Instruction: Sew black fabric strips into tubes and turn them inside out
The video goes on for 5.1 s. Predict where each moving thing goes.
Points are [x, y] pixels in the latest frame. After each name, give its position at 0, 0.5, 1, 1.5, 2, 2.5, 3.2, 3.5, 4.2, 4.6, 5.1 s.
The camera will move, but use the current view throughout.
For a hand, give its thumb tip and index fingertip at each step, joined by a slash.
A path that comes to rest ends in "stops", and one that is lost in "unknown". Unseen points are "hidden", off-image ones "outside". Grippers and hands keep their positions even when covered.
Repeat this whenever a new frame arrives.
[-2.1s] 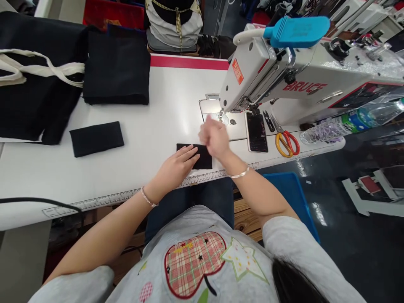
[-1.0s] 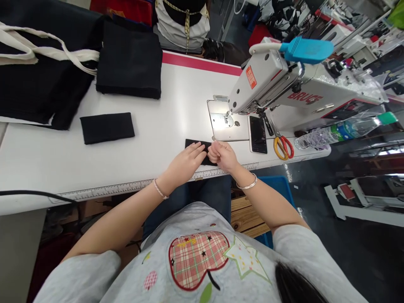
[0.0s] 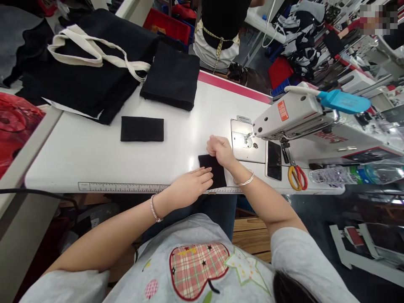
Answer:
small folded black fabric piece: [213, 172] [212, 171] [213, 174] [212, 172] [212, 174] [208, 169] [210, 170] [210, 170] [210, 171] [190, 157] [145, 124]
left hand: [201, 185]/[210, 185] [201, 185]/[211, 184] [201, 185]/[208, 186] [200, 184]/[210, 185] [201, 185]/[210, 184] [203, 191]/[214, 181] [199, 175]/[197, 169] [191, 168]/[186, 165] [198, 168]/[191, 169] [171, 151]/[164, 143] [122, 122]/[120, 109]
right hand: [218, 132]/[221, 148] [208, 139]/[214, 154] [192, 143]/[205, 154] [229, 129]/[230, 145] [223, 151]/[222, 166] [226, 156]/[222, 171] [239, 170]/[235, 170] [235, 172]/[234, 173] [223, 173]/[227, 172] [200, 149]/[206, 148] [158, 119]/[163, 121]

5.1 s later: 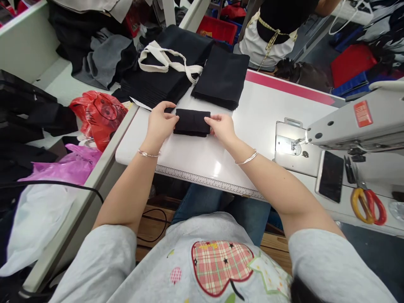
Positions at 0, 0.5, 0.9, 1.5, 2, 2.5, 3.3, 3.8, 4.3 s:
small folded black fabric piece: [193, 121] [191, 120] [192, 122] [192, 121] [188, 123] [183, 122] stops
left hand: [177, 118]/[176, 108] [177, 118]/[178, 109] [182, 122]/[194, 117] [183, 140]/[194, 127] [185, 138]/[194, 127] [206, 150]/[221, 138] [279, 212]/[300, 205] [279, 238]/[372, 263] [267, 238]/[348, 255]
right hand: [204, 117]/[208, 120] [202, 118]/[206, 120] [199, 119]/[193, 113] [194, 148]/[190, 127] [178, 130]/[184, 115] [208, 149]/[209, 136] [230, 157]/[221, 157] unknown

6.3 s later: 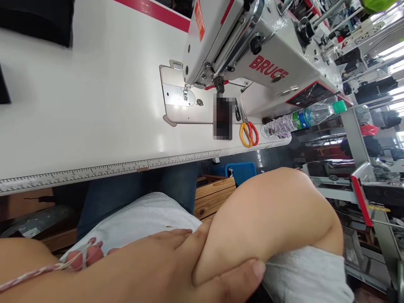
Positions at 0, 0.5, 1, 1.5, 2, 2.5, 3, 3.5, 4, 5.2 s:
black fabric panel: [35, 19] [35, 19] [35, 19] [35, 19] [72, 57] [107, 93] [136, 148] [138, 151] [136, 146] [146, 147]

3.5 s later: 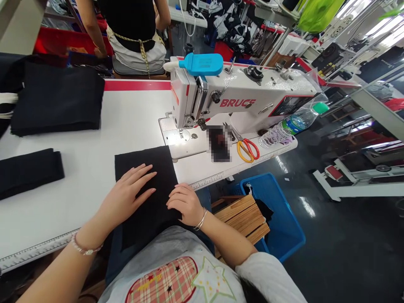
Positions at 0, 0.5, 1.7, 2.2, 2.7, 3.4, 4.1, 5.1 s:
black fabric panel: [148, 192] [146, 188] [153, 187] [151, 185] [144, 187] [144, 187] [144, 180] [148, 175]
left hand: [155, 191]/[156, 173] [147, 166]/[142, 150] [133, 189]/[132, 180] [127, 182]/[117, 178] [120, 177]/[110, 173] [125, 166]/[120, 162] [144, 150]/[142, 143] [158, 147]/[160, 142]
right hand: [171, 205]/[166, 210] [162, 207]/[165, 206] [172, 170]/[173, 173] [172, 173]/[173, 173] [168, 176]/[171, 168] [166, 181]/[169, 179] [166, 181]/[163, 176] [166, 180]/[163, 176]

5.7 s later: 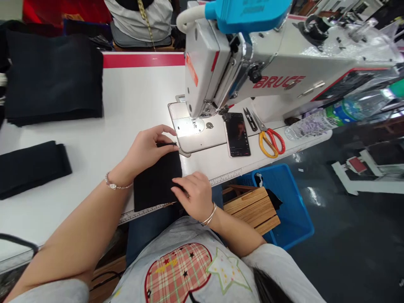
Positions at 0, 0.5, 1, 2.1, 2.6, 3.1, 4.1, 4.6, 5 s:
black fabric panel: [158, 178] [157, 177] [146, 179] stops
red and yellow handled scissors: [268, 137] [268, 137] [266, 164] [199, 223] [198, 222] stops
left hand: [179, 148]/[176, 137] [189, 175]/[183, 170] [170, 192]/[184, 179] [174, 194]/[179, 191] [174, 195]/[179, 193] [176, 193]/[182, 190] [179, 191]/[184, 189] stops
right hand: [171, 189]/[169, 185] [272, 146]/[274, 137] [262, 172]/[268, 167] [195, 234]/[193, 232] [193, 230]/[192, 230] [198, 231]/[192, 231] [195, 229]/[190, 231] stops

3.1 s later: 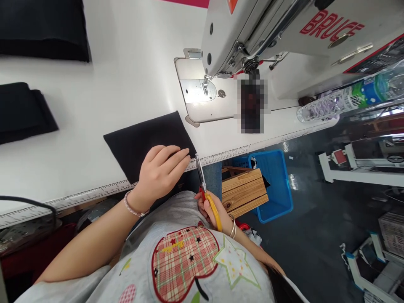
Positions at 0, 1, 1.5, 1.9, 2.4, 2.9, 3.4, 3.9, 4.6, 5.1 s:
black fabric panel: [149, 146] [151, 145] [152, 145] [152, 146] [151, 145] [152, 145] [154, 146] [141, 156] [143, 160] [151, 162]
red and yellow handled scissors: [206, 193] [203, 192] [204, 191] [203, 190] [203, 189] [205, 190] [215, 192] [226, 189] [249, 189] [270, 194]
left hand: [183, 163]/[190, 160] [186, 162]/[192, 159] [188, 163]/[194, 160] [188, 162]/[193, 160] [188, 161]/[193, 160] [187, 163]/[191, 160] [188, 159]/[189, 156] [184, 152]/[179, 150] [178, 150]/[180, 139] [178, 151]/[175, 146]
right hand: [203, 200]/[195, 201] [201, 199]/[194, 201] [202, 197]/[196, 201] [200, 197]/[196, 201] [199, 197]/[199, 201] [202, 197]/[200, 203] [209, 193]/[202, 200] [219, 182]/[209, 187] [236, 180]/[222, 182] [256, 181]/[238, 182]

